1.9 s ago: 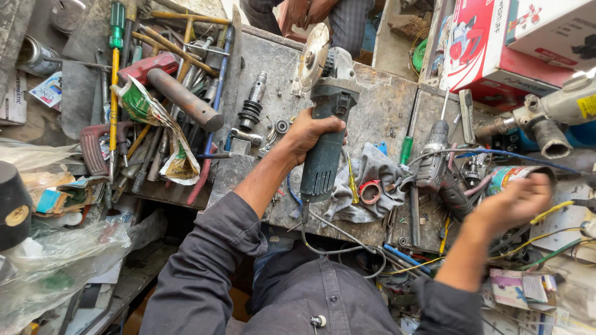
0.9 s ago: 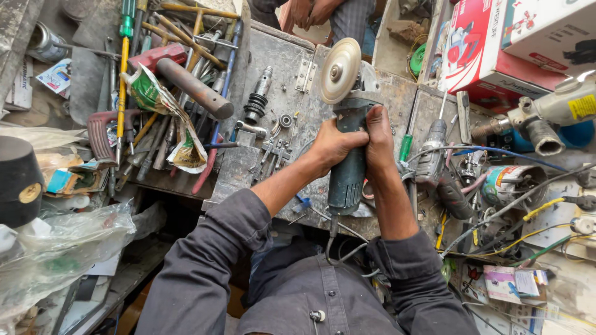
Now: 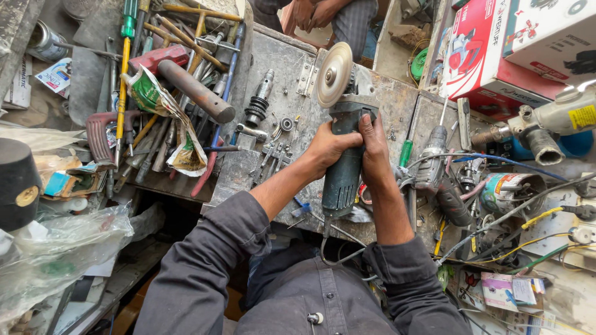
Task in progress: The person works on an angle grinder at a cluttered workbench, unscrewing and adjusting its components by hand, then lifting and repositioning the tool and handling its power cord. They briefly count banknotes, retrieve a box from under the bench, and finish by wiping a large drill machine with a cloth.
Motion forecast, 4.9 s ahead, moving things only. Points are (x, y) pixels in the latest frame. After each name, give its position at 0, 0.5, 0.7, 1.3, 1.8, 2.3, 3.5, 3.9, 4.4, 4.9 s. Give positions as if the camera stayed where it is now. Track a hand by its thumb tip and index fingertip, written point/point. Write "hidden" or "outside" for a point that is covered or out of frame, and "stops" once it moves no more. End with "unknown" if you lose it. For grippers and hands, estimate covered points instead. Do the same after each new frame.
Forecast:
teal angle grinder: (346, 136) (344, 136) (346, 136) (350, 141) (347, 140) (345, 137) (336, 91) (344, 102) stops
red tape roll: (365, 195) (365, 195) (365, 195) (365, 195) (365, 195) (365, 195) (383, 195) (387, 197) (445, 232) (444, 232)
grey cloth: (359, 210) (359, 210) (359, 210) (359, 210) (359, 210) (359, 210) (359, 210) (359, 210) (387, 195) (397, 193)
small yellow tester screwdriver: (354, 187) (354, 187) (354, 187) (354, 187) (354, 187) (354, 187) (354, 187) (354, 187) (358, 195) (354, 149)
left hand: (361, 137)/(359, 128) (359, 137)/(357, 129) (359, 139)/(358, 131) (364, 147)/(364, 139) (362, 144)/(361, 136) (360, 142)/(358, 135) (347, 103)/(323, 94) (367, 151)/(369, 138) (347, 189)/(357, 186) (360, 158)/(356, 154)
right hand: (368, 117)/(358, 105) (363, 119)/(355, 105) (362, 122)/(356, 104) (378, 118)/(361, 112) (376, 121)/(356, 112) (370, 126)/(355, 114) (374, 202)/(380, 194) (374, 206)/(383, 192) (432, 229)/(445, 225) (381, 213)/(395, 192)

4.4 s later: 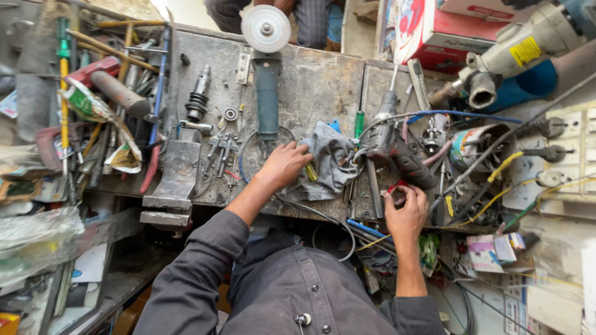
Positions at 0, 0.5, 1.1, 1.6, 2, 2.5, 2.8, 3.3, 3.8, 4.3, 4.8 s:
grey cloth: (326, 163) (315, 155) (353, 165) (326, 177) (310, 174) (330, 176) (315, 172) (290, 150) (216, 128) (196, 124) (196, 124)
small yellow tester screwdriver: (310, 170) (277, 121) (312, 156) (340, 168) (296, 138) (328, 168) (290, 146) (304, 134) (215, 122) (215, 129) (215, 129)
teal-handled pliers: hidden hidden (303, 191) (303, 191) (303, 191) (303, 191) (303, 191) (303, 191) (303, 191) (303, 191) (331, 172)
left hand: (296, 166)/(306, 161) (283, 129)/(279, 126) (314, 173)/(316, 157) (330, 178)/(330, 166) (296, 150)/(293, 144) (336, 180)/(330, 167) (305, 156)/(302, 149) (294, 149)/(294, 133) (209, 130)/(208, 102) (287, 169)/(286, 157) (313, 200)/(314, 196)
right hand: (387, 193)/(400, 187) (323, 182)/(333, 159) (369, 162)/(365, 156) (344, 177)/(327, 158) (327, 186)/(316, 165) (328, 178)/(320, 168) (317, 188)/(321, 160) (356, 185)/(312, 165) (390, 182)/(374, 176) (362, 189)/(361, 185) (336, 173)/(343, 169)

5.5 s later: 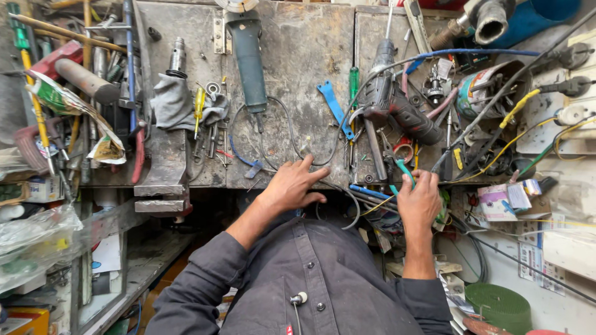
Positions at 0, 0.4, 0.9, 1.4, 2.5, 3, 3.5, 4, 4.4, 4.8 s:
grey and blue power cord: (321, 164) (325, 158) (291, 122) (317, 99) (322, 101) (316, 101) (307, 90) (289, 67) (287, 63) (285, 72)
left hand: (321, 192)/(322, 171) (311, 148)/(306, 145) (243, 84)/(250, 95) (228, 85)/(233, 93) (235, 81)/(242, 91) (233, 82)/(240, 91) (212, 67)/(220, 73) (234, 54)/(231, 47) (250, 51)/(244, 44) (236, 69)/(227, 56)
right hand: (405, 174)/(416, 172) (338, 194)/(345, 171) (366, 130)/(374, 119) (489, 59)/(481, 55) (549, 35)/(523, 35) (530, 24)/(505, 22) (410, 54)/(404, 49) (329, 19)/(320, 18) (302, 23)/(295, 26) (369, 75)/(375, 63)

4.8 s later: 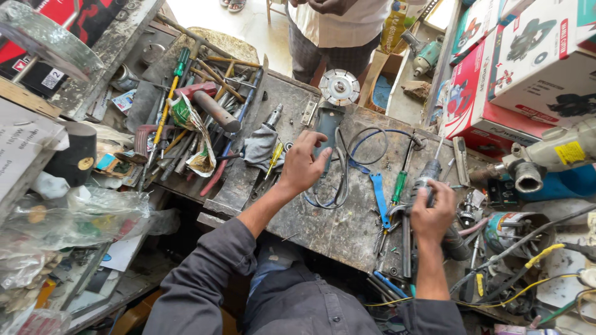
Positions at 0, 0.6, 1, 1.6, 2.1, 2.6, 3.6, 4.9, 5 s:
purple banknote: hidden hidden hidden hidden hidden hidden hidden (388, 128) (391, 140)
left hand: (325, 149)/(322, 137) (316, 143)/(315, 129) (316, 145)/(315, 134) (316, 171)/(315, 157) (317, 172)/(316, 156) (318, 171)/(316, 157) (319, 171)/(317, 156) (318, 167)/(315, 155) (317, 164)/(315, 153)
right hand: (421, 188)/(427, 181) (422, 193)/(430, 187) (420, 192)/(429, 186) (421, 191)/(428, 184) (420, 191)/(428, 185) (421, 190)/(427, 184) (421, 191)/(428, 184) (390, 130)/(391, 125) (391, 143)/(393, 139)

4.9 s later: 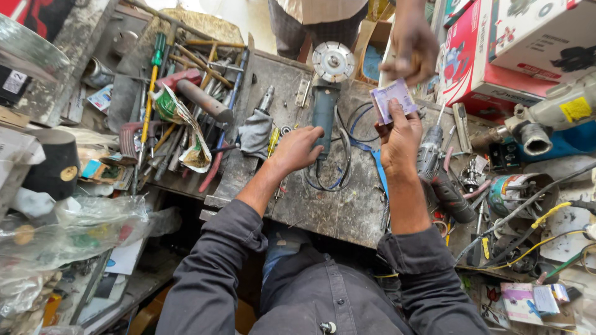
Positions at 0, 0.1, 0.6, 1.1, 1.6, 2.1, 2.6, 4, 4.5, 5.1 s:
purple banknote: (393, 100) (397, 112) (361, 189) (337, 216) (314, 213) (279, 242) (257, 261) (226, 243) (235, 208) (215, 241)
small metal nail: hidden hidden hidden hidden hidden (291, 224) (307, 240) hidden hidden hidden
cash drawer box with dark blue cover: hidden hidden hidden hidden hidden hidden hidden (229, 190) (229, 189) (225, 210)
left hand: (321, 148)/(318, 136) (320, 145)/(317, 134) (356, 188)/(352, 179) (330, 207)/(329, 209) (311, 201)/(317, 188) (273, 249)/(274, 241) (253, 248)/(259, 247) (223, 232)/(225, 220) (240, 189)/(240, 187) (225, 235)/(225, 241)
right hand: (396, 102)/(396, 97) (397, 116)/(399, 111) (359, 195)/(362, 189) (338, 225)/(337, 207) (314, 223)/(320, 209) (289, 234)/(298, 222) (314, 242)/(317, 239) unknown

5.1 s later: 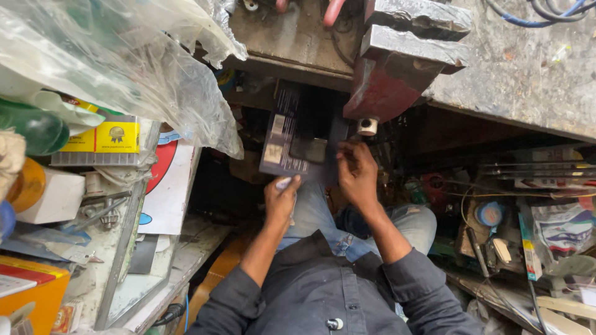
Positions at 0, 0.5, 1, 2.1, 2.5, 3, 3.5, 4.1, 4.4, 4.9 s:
purple banknote: (284, 185) (278, 207) (278, 208) (279, 215) (276, 212) (276, 211) (278, 211) (277, 211) hidden hidden
cash drawer box with dark blue cover: (303, 132) (297, 154) stops
orange banknote: hidden hidden hidden (312, 173) (294, 198) (297, 215) (299, 212) (296, 202) (294, 199) (297, 183)
orange banknote: hidden hidden hidden hidden hidden hidden hidden (315, 99) (326, 180) (303, 208)
left hand: (299, 175)/(299, 184) (292, 201)/(294, 205) (292, 203)/(292, 211) (286, 202)/(290, 213) (292, 207)/(293, 212) (290, 209)/(296, 207) (292, 205)/(299, 206) (292, 203)/(293, 215) (291, 202)/(295, 212) (287, 196)/(283, 217)
right hand: (340, 154)/(341, 145) (319, 136)/(332, 120) (301, 84)/(308, 68) (327, 165)/(334, 163) (294, 193)/(294, 180) (305, 101)/(304, 81) (301, 85)/(307, 73) (322, 92)/(328, 85) (342, 153)/(344, 151) (308, 191)/(316, 178)

